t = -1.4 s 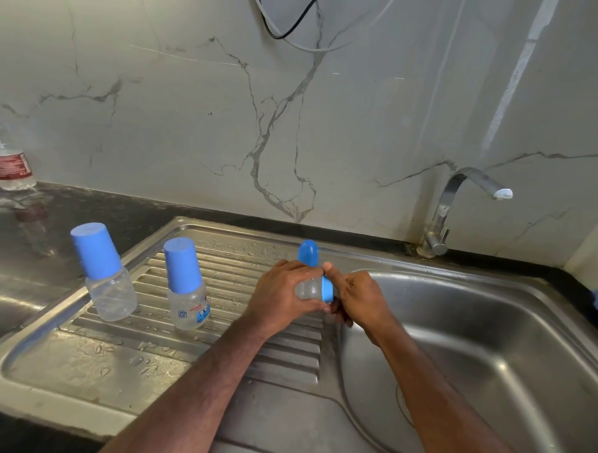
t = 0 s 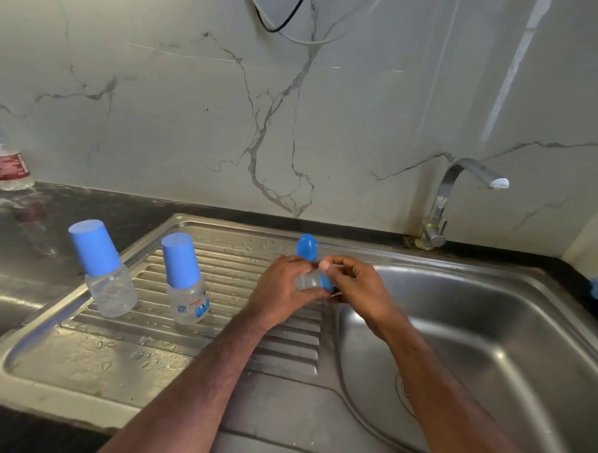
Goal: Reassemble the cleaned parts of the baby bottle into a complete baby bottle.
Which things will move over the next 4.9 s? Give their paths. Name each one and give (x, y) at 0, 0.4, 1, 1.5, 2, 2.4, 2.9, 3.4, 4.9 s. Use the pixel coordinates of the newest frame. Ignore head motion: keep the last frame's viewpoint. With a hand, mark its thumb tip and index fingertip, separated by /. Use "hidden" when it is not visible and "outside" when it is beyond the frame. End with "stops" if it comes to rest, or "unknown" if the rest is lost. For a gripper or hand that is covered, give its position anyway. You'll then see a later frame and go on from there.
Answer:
small clear baby bottle: (306, 280) (309, 282) (301, 279) (282, 268) (274, 260) (289, 268) (293, 268) (294, 264) (268, 312)
blue screw ring with teat: (326, 280) (329, 280) (320, 275) (296, 264) (288, 253) (304, 264) (309, 264) (310, 257) (270, 286)
blue dome-shaped bottle cap: (306, 247) (306, 247) (306, 247) (307, 247) (314, 242) (319, 262) (323, 263) (325, 250) (270, 268)
left hand: (330, 291)/(320, 261) (333, 298)/(323, 268) (323, 295)/(317, 258) (303, 275)/(288, 246) (297, 261)/(276, 241) (312, 276)/(296, 248) (317, 281)/(305, 250) (325, 280)/(310, 248) (234, 328)/(226, 338)
right hand: (320, 265)/(320, 273) (330, 250)/(328, 292) (314, 274)/(316, 275) (314, 244)/(316, 240) (315, 245)/(315, 228) (321, 262)/(324, 248) (322, 268)/(326, 249) (317, 262)/(329, 235) (261, 305)/(277, 270)

